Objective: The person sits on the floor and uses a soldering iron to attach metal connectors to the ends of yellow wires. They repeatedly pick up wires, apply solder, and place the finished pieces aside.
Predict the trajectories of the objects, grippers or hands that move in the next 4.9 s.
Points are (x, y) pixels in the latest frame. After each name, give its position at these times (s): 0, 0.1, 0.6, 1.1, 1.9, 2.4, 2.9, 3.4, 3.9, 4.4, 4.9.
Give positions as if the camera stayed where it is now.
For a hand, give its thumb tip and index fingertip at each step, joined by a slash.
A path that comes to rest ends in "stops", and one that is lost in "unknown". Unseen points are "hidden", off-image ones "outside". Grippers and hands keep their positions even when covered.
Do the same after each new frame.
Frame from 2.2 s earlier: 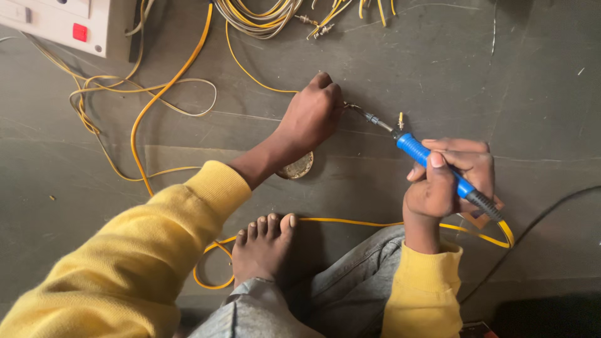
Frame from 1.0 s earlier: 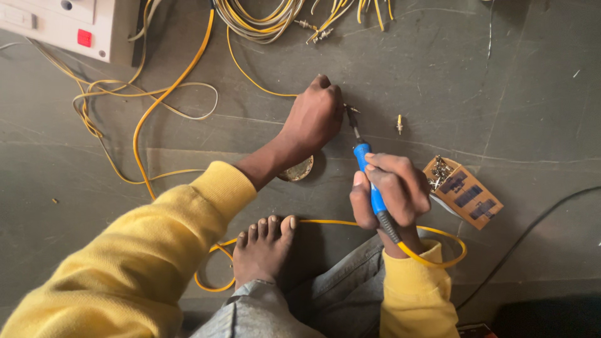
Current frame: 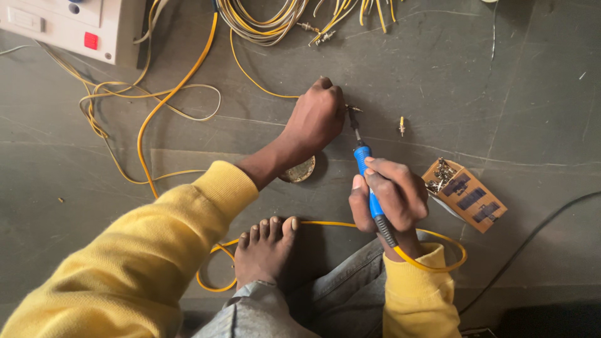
blue soldering iron: (365, 163) (366, 162) (368, 162) (389, 164) (531, 124) (525, 122) (526, 124) (525, 125) (410, 166) (393, 158) (377, 165)
left hand: (338, 107)/(337, 106) (338, 105)/(336, 104) (340, 101)/(334, 83) stops
right hand: (363, 177)/(368, 175) (365, 178)/(369, 175) (366, 177)/(371, 173) (390, 176)/(401, 180) (560, 145)/(552, 138) (550, 140)/(545, 135) (550, 144)/(545, 137) (552, 146)/(542, 138) (425, 186)/(420, 175) (404, 179)/(403, 168) (375, 183)/(379, 171)

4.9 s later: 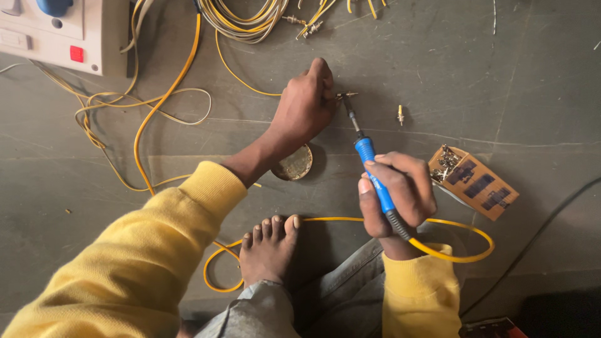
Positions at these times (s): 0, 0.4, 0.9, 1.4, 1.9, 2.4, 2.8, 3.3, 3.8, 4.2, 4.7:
blue soldering iron: (368, 158) (368, 158) (551, 118) (580, 136) stops
yellow wire with metal connector: (245, 84) (244, 85) (245, 85) (246, 92) (249, 90) (254, 88) (253, 90) (252, 86) (262, 86) (272, 125) (343, 151)
left hand: (329, 94)/(325, 79) (329, 92)/(324, 78) (327, 91)/(324, 80) (334, 100)/(327, 89) (337, 101)/(328, 87) (338, 99)/(330, 86) (337, 93)/(333, 84) (337, 95)/(332, 83) (337, 111)/(341, 100) (352, 81)/(346, 78) (395, 53)/(385, 56)
right hand: (367, 177)/(371, 164) (366, 179)/(371, 167) (586, 151)/(572, 132) (525, 97)/(510, 86) (376, 109)/(377, 94) (369, 115)/(371, 95) (367, 112)/(370, 96) (366, 110)/(370, 93) (368, 105)/(370, 91) (381, 97)/(383, 86) (362, 109)/(354, 125)

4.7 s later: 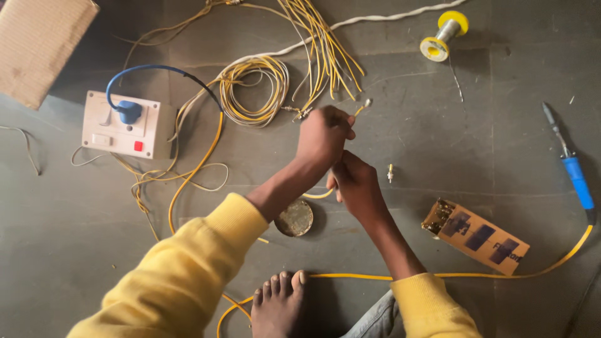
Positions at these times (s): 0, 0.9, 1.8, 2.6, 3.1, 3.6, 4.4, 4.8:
small metal connector: (391, 174) (391, 174) (391, 174) (360, 167) (359, 173) (361, 170) (365, 174) (365, 174)
left hand: (351, 117)/(347, 121) outside (221, 15)/(226, 9) (358, 171)/(365, 158) (351, 171)/(355, 163) (336, 150)/(337, 146) (294, 2)/(279, 3) (294, 56)/(311, 44)
right hand: (334, 160)/(332, 174) (351, 165)/(343, 162) (483, 175)/(470, 173) (369, 166)/(368, 161) (368, 174)/(366, 170) (363, 173)/(364, 163) (379, 162)/(392, 145) (393, 156)/(399, 145)

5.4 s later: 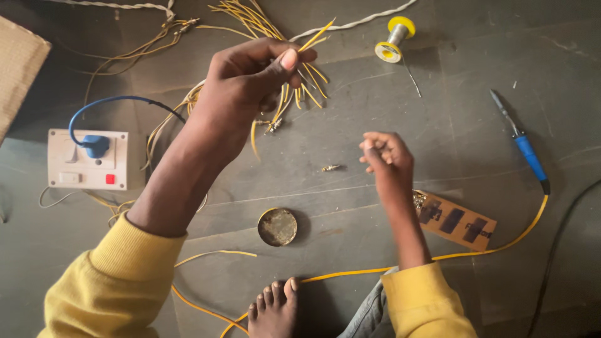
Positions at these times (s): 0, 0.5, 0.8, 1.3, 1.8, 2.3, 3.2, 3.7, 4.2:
blue soldering iron: (525, 147) (525, 147) (535, 143) (521, 114) (497, 111) (479, 111) (353, 172) (280, 174) (243, 174)
yellow wire piece: (305, 47) (292, 67) (295, 100) (304, 177) (283, 202) (295, 193) (314, 179) stops
left hand: (294, 55)/(307, 57) (281, 71)/(287, 68) (277, 106)/(289, 98) (302, 181)/(305, 176) (294, 181)/(302, 176) (289, 178)/(299, 173) (311, 180)/(312, 177) stops
right hand: (369, 140)/(370, 134) (530, 151)/(516, 155) (562, 155)/(545, 162) (572, 127)/(576, 128) (541, 120)/(544, 120) (544, 121)/(546, 123) (460, 166)/(466, 173) (407, 162)/(421, 170) (380, 164)/(402, 172)

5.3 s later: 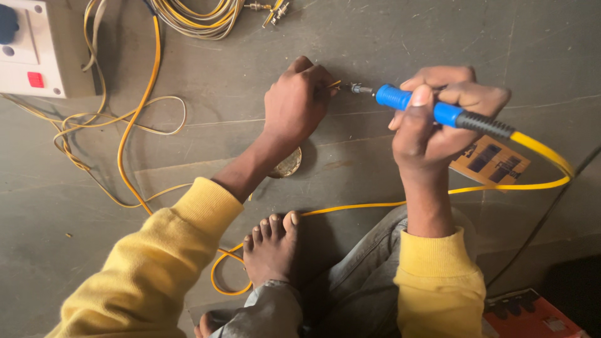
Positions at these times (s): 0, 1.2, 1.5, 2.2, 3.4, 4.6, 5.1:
blue soldering iron: (399, 99) (389, 109) (381, 108) (550, 55) (531, 43) (413, 41) (410, 40)
yellow wire piece: (333, 84) (334, 87) (332, 87) (334, 87) (333, 85) (330, 86) (256, 142)
left hand: (330, 86)/(329, 85) (326, 88)/(328, 86) (326, 89)/(328, 86) (324, 91)/(327, 86) (325, 90)/(327, 88) (322, 89)/(324, 87) (328, 103)/(335, 93)
right hand: (422, 87)/(445, 93) (407, 107)/(435, 108) (402, 102)/(429, 103) (586, 74)/(588, 67) (560, 67)/(566, 59) (360, 96)/(351, 81) (357, 95)/(349, 82)

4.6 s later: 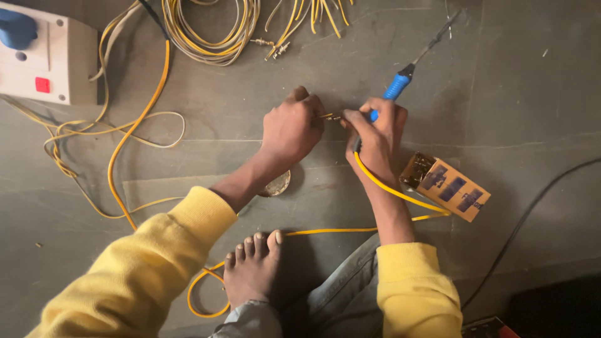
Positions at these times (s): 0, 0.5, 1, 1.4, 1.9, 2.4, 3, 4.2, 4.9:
blue soldering iron: (399, 84) (397, 82) (394, 83) (392, 83) (458, 103) (423, 138) (404, 129) (383, 141) (392, 138)
yellow wire piece: (324, 115) (253, 162) (249, 174) (252, 168) (251, 162) (251, 159) (252, 158) (248, 155) (249, 153)
left hand: (317, 117)/(319, 116) (323, 130)/(330, 122) (323, 122)/(321, 122) (321, 121)/(321, 120) (326, 123)/(322, 122) (329, 126)/(326, 124) (328, 124)/(326, 123) (325, 121)/(324, 122) (322, 122)/(323, 123)
right hand: (352, 126)/(345, 112) (349, 125)/(343, 113) (349, 126)/(343, 112) (351, 125)/(341, 109) (505, 122)/(494, 113) (489, 129)/(475, 135) (445, 112)/(440, 127) (405, 132)/(415, 139) (420, 125)/(425, 134)

